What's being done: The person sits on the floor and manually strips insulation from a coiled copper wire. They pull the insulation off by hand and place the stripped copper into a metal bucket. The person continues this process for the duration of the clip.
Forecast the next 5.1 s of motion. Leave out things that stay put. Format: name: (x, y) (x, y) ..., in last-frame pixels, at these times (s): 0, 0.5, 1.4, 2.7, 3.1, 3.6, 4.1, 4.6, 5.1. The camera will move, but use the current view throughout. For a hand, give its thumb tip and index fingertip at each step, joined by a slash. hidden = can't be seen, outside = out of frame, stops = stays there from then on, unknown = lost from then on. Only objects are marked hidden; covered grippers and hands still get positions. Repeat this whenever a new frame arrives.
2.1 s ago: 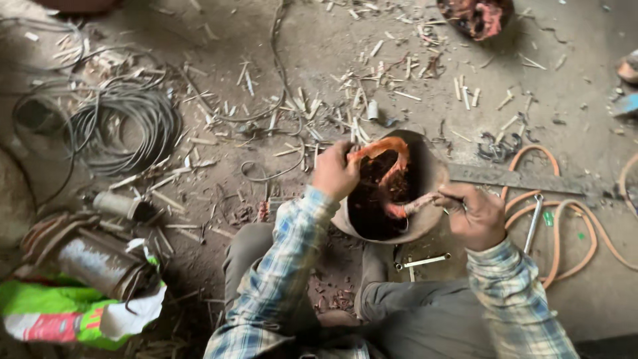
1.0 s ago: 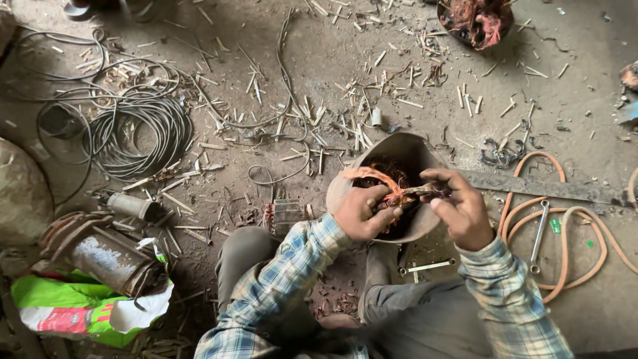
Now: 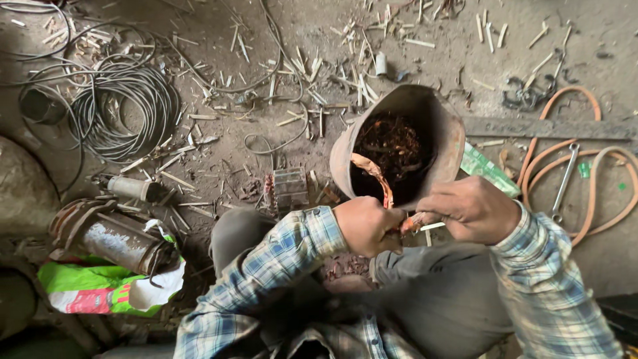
copper wire bundle with orange wrapping: (386, 194) (397, 189) (395, 182) (395, 170) (388, 176) (350, 211) (366, 174) (390, 176) (336, 135)
pinkish insulation sleeve piece: hidden hidden hidden hidden hidden hidden hidden (453, 118) (420, 141)
left hand: (399, 253)/(392, 231) (402, 206)/(402, 169) (387, 186)/(385, 165) (393, 190)/(399, 163) (390, 213)/(385, 201) (387, 264)/(384, 257) (385, 209)/(375, 193) (420, 244)/(414, 236) (355, 143)/(348, 135)
right hand: (446, 215)/(423, 208) (428, 161)/(424, 164) (420, 168)/(412, 170) (442, 170)/(433, 180) (430, 193)/(422, 190) (405, 263)/(410, 272) (439, 192)/(433, 190) (466, 129)/(466, 123) (440, 154)/(434, 141)

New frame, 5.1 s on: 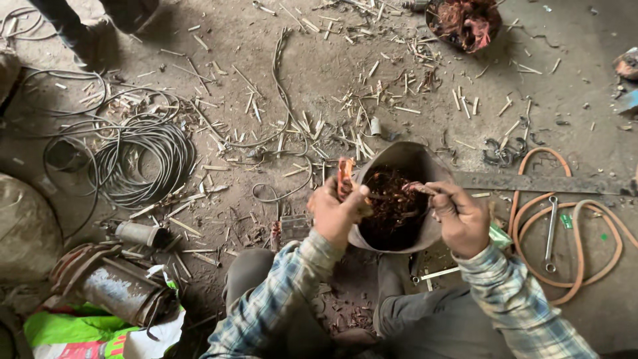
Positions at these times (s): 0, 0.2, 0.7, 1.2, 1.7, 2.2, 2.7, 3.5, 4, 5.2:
copper wire bundle with orange wrapping: (346, 182) (366, 193) (356, 190) (356, 190) (375, 203) (364, 199) (371, 208) (403, 230) (410, 225) (404, 251)
pinkish insulation sleeve piece: (419, 187) (412, 196) (397, 198) (394, 200) (438, 176) (422, 182) hidden hidden hidden hidden
left hand: (363, 187)/(356, 182) (382, 198)/(375, 179) (385, 203)/(375, 180) (383, 202)/(376, 181) (391, 232)/(382, 218) (378, 225)/(368, 209) (379, 221)/(370, 206) (398, 248)/(398, 225) (398, 230)/(398, 216) (389, 237)/(390, 237)
right hand: (437, 198)/(430, 187) (425, 205)/(422, 189) (411, 210)/(403, 197) (404, 216)/(400, 202) (442, 185)/(439, 174) (427, 195)/(432, 182) (496, 201)/(497, 203) (417, 242)/(410, 222) (431, 227)/(413, 224) (415, 234)/(412, 245)

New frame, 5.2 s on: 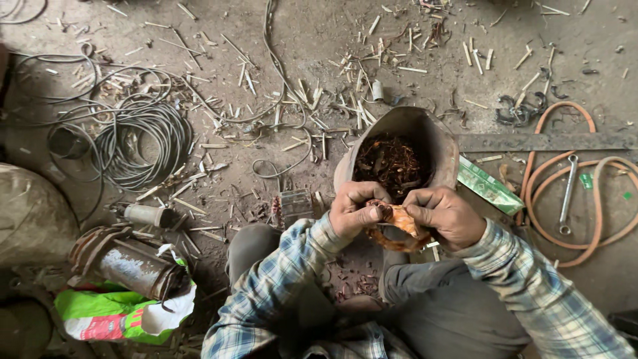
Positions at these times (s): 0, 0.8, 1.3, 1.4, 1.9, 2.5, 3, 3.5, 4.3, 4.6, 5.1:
copper wire bundle with orange wrapping: (399, 224) (397, 221) (379, 257) (378, 254) (394, 217) (400, 217) (387, 212) (401, 218) (374, 218) (393, 209) (402, 201)
left hand: (380, 212)/(383, 211) (385, 174)/(389, 191) (391, 176)/(388, 214) (388, 174)/(388, 211) (387, 185)/(386, 163) (408, 177)/(407, 158) (415, 180)/(417, 169) (398, 148)/(400, 146) (390, 171)/(391, 141) (403, 177)/(406, 161) (405, 181)/(400, 161)
right hand: (412, 206)/(409, 217) (417, 201)/(411, 205) (414, 215)/(411, 217) (414, 212)/(411, 214) (421, 178)/(412, 188) (426, 161)/(418, 165) (416, 161)/(406, 158) (416, 177)/(408, 159) (411, 184)/(400, 182) (418, 174)/(421, 156) (415, 174)/(422, 161)

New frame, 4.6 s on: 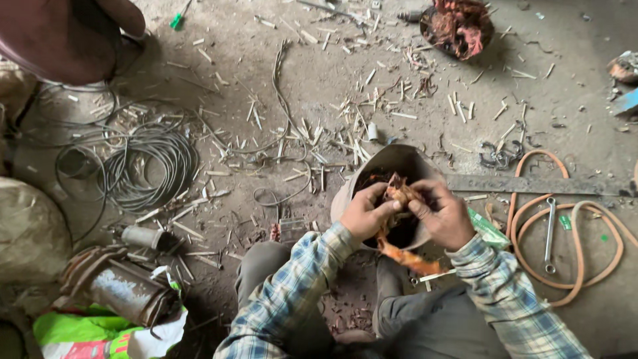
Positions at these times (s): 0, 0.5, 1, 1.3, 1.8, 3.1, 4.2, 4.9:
copper wire bundle with orange wrapping: (389, 234) (397, 227) (398, 226) (401, 237) (397, 243) (390, 237) (406, 279) (401, 252)
left hand: (398, 205)/(401, 191) (400, 209)/(395, 190) (397, 210)/(393, 194) (399, 214)/(393, 197) (391, 215)/(394, 201) (391, 209)/(397, 209) (411, 231)/(414, 236) (406, 224)/(417, 221)
right hand: (412, 202)/(414, 186) (409, 202)/(415, 190) (408, 202)/(411, 196) (410, 206)/(412, 196) (408, 205)/(415, 197) (413, 214)/(413, 192) (418, 192)/(431, 175) (428, 203)/(427, 186)

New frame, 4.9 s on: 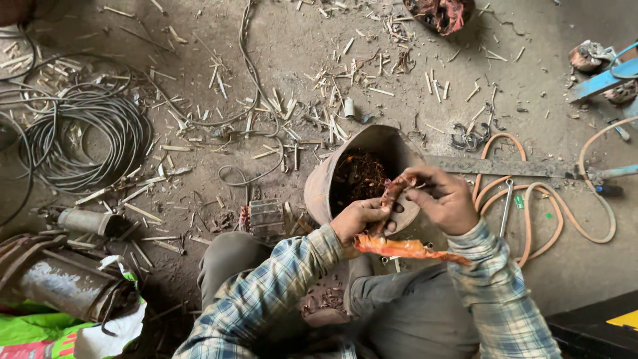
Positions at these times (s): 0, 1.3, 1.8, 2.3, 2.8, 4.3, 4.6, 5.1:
copper wire bundle with orange wrapping: (381, 239) (373, 248) (428, 260) (444, 273) (402, 238) (329, 198) (365, 253) (333, 209)
left hand: (386, 210)/(396, 206) (366, 196)/(378, 179) (377, 212)/(385, 198) (381, 220)/(380, 212) (365, 197)/(371, 185) (361, 165)/(373, 167) (376, 185)/(378, 177) (346, 153)/(355, 150)
right hand: (411, 191)/(411, 172) (383, 198)/(387, 192) (390, 207)/(398, 203) (396, 221)/(404, 217) (406, 220)/(416, 190) (378, 212)/(381, 194) (385, 198)/(395, 177) (377, 206)/(389, 202)

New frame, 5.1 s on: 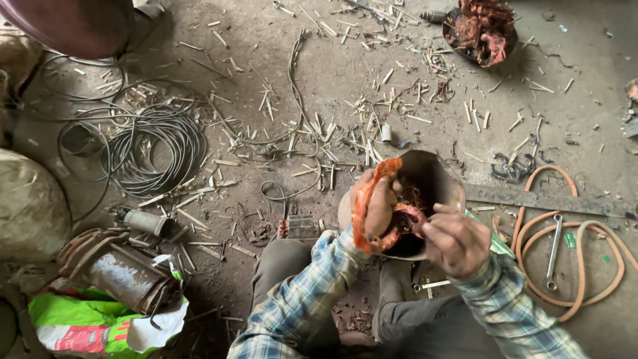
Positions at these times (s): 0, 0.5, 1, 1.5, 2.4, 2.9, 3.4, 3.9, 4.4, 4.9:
copper wire bundle with orange wrapping: (371, 227) (401, 273) (355, 212) (375, 261) (398, 299) (375, 294) (364, 332) (394, 280) (410, 286) (463, 316)
left hand: (386, 175)/(395, 173) (396, 192)/(402, 190) (340, 160)/(350, 165) (381, 190)/(384, 187) (414, 219)/(409, 218) (407, 219)/(394, 223) (399, 273)/(403, 267) (400, 206)/(414, 198) (409, 224)/(422, 212) (447, 290)/(459, 280)
right hand: (415, 227)/(428, 224) (405, 216)/(402, 211) (453, 218)/(451, 209) (448, 215)/(455, 206) (427, 214)/(435, 214) (432, 206)/(441, 189) (423, 226)/(426, 200) (411, 230)/(394, 215) (440, 210)/(423, 197) (467, 186)/(452, 187)

